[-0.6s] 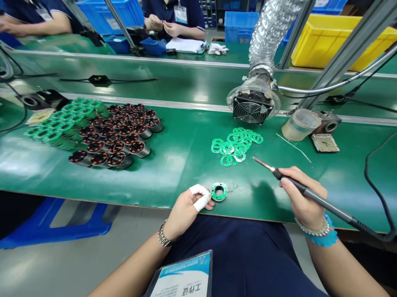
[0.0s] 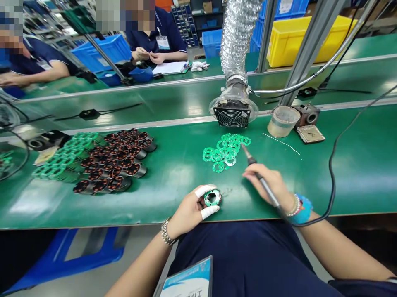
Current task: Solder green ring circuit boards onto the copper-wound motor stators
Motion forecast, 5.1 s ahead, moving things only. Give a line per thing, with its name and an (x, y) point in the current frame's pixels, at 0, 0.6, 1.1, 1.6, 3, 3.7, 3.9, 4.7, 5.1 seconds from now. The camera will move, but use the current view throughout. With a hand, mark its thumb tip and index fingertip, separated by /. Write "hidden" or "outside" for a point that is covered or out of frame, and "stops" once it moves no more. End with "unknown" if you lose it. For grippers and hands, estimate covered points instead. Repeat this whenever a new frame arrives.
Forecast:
soldering iron: (264, 183) (227, 202) (227, 202) (237, 197) (229, 203) stops
left hand: (217, 207)/(216, 189) (219, 205)/(213, 191) (215, 208)/(211, 189) (215, 207)/(211, 189) (202, 211)/(208, 205) (207, 204)/(210, 215) (206, 209)/(207, 206) (205, 207)/(207, 206) (212, 202)/(209, 208)
right hand: (249, 176)/(246, 173) (219, 205)/(213, 193) (220, 206)/(213, 193) (222, 198)/(220, 184) (214, 205)/(211, 191) stops

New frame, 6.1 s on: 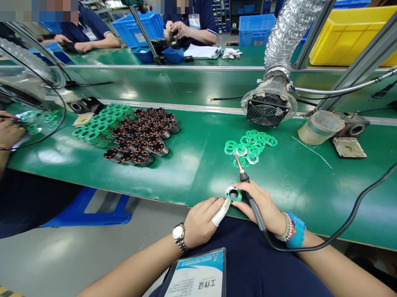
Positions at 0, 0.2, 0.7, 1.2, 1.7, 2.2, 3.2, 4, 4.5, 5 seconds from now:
left hand: (218, 214)/(230, 202) (219, 215)/(231, 203) (223, 200)/(229, 195) (223, 200)/(225, 201) (224, 197)/(224, 205) (223, 199)/(225, 200) (226, 199)/(228, 200) (223, 201)/(226, 197) (226, 197)/(227, 202) (227, 197)/(225, 202)

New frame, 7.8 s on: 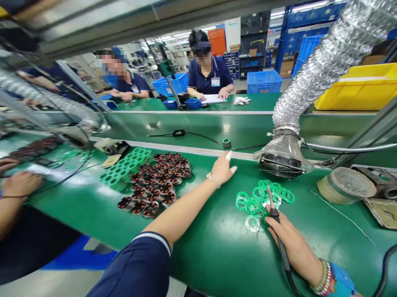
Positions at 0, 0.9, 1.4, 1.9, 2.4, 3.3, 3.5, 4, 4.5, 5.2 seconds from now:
soldering iron: (280, 241) outside (278, 295) outside outside outside outside outside outside outside
copper-wound motor stator: hidden (222, 256) (240, 282) (245, 293) (241, 272) (243, 266) (243, 266) (244, 267) (244, 267) (247, 286)
green ring circuit board: (265, 223) (267, 267) (257, 264) (261, 267) (264, 270) (264, 270) (264, 270) (264, 270) (264, 270) (277, 269)
left hand: (235, 167)/(232, 152) (216, 265)/(224, 257) outside/(243, 271) outside/(252, 275) (242, 288)/(244, 258) (245, 281)/(247, 252) (246, 282)/(246, 252) (247, 281)/(247, 252) (247, 281)/(247, 252) outside/(249, 266)
right hand: (272, 232)/(263, 219) (273, 281)/(263, 263) (260, 275)/(254, 261) (263, 288)/(252, 281) (302, 292)/(294, 276) (294, 292)/(285, 283) (294, 293)/(285, 282) (300, 287)/(292, 275) (300, 284)/(293, 269) (286, 283)/(278, 274)

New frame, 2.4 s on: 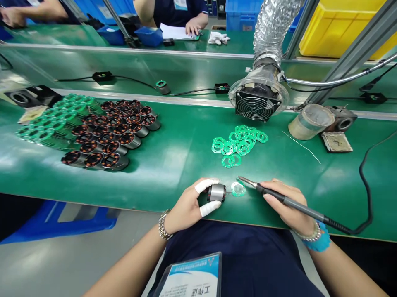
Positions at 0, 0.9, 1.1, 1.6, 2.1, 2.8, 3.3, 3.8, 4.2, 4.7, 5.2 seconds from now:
soldering iron: (288, 202) (283, 200) (284, 200) (287, 197) (290, 198) (272, 199) (262, 197) (243, 195) (236, 200) (242, 196) (245, 198)
green ring circuit board: (238, 189) (238, 189) (238, 189) (238, 189) (238, 189) (248, 185) (238, 192) (227, 186) (221, 196) stops
left hand: (218, 203)/(220, 183) (221, 199)/(223, 179) (221, 199)/(222, 179) (222, 198)/(223, 179) (222, 198)/(223, 179) (224, 213)/(224, 186) (229, 214)/(222, 186) (226, 208)/(223, 188) (221, 205)/(217, 191) (222, 206)/(221, 197) (223, 207)/(220, 195)
right hand: (266, 195)/(261, 187) (260, 197)/(253, 193) (260, 198)/(254, 193) (265, 193)/(260, 187) (265, 192)/(262, 183) (254, 191)/(248, 184) (237, 204)/(235, 183) (221, 197)/(223, 177) (212, 209)/(213, 188) (219, 212)/(217, 181) (221, 205)/(222, 187)

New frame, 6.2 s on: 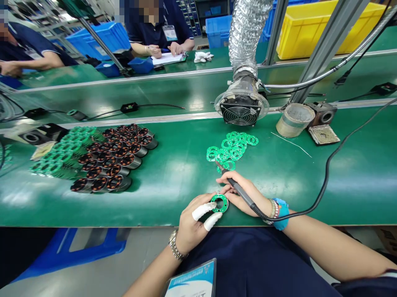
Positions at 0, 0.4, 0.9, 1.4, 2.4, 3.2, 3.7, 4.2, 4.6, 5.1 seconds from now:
soldering iron: (244, 196) (248, 198) (244, 210) (239, 207) (223, 209) (230, 216) (245, 225) (247, 223) (246, 218) (236, 209)
copper-wound motor stator: (219, 205) (219, 205) (219, 206) (218, 206) (211, 209) (212, 207) (213, 206) (213, 206) (213, 207) (217, 204)
green ring circuit board: (219, 204) (219, 204) (219, 204) (218, 204) (211, 210) (212, 206) (213, 205) (212, 204) (212, 205) (217, 203)
left hand: (218, 214)/(219, 206) (218, 215)/(216, 206) (220, 215)/(217, 208) (220, 215)/(217, 202) (211, 206)/(208, 206) (207, 211)/(205, 212) (207, 210)/(206, 211) (206, 210)/(206, 210) (206, 210)/(205, 211) (209, 211)/(208, 206)
right hand: (227, 194)/(221, 182) (233, 194)/(227, 186) (232, 205)/(221, 198) (221, 212)/(215, 197) (209, 200)/(198, 197) (218, 213)/(207, 207) (226, 218)/(212, 210) (227, 219)/(216, 218) (226, 212)/(214, 208) (221, 211)/(214, 196)

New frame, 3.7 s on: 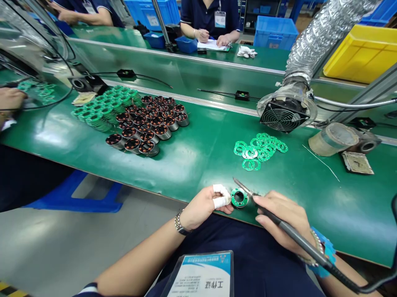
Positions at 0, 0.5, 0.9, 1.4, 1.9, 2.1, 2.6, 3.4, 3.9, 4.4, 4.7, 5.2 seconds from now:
soldering iron: (285, 226) (289, 225) (286, 220) (265, 208) (267, 211) (267, 211) (269, 216) (288, 220) (299, 227) (300, 225) (298, 219) (268, 211)
copper-wound motor stator: (239, 199) (239, 198) (239, 199) (244, 198) stops
green ring circuit board: (239, 197) (239, 197) (239, 197) (244, 196) stops
left hand: (234, 200)/(230, 201) (233, 200)/(230, 200) (234, 200)/(229, 200) (235, 201)/(232, 197) (244, 202)/(238, 203) (244, 203)/(239, 203) (240, 201)/(239, 204) (243, 200)/(237, 201) (241, 201)/(237, 201) (242, 200)/(238, 201) (243, 200)/(237, 201) (238, 208)/(236, 208)
right hand: (260, 214)/(252, 202) (263, 215)/(253, 210) (260, 208)/(252, 200) (246, 205)/(245, 189) (248, 206)/(250, 190) (248, 206)/(251, 189) (253, 200)/(247, 195) (264, 205)/(257, 198) (274, 217)/(263, 213) (274, 214)/(262, 210) (271, 206)/(263, 198) (250, 204)/(250, 190)

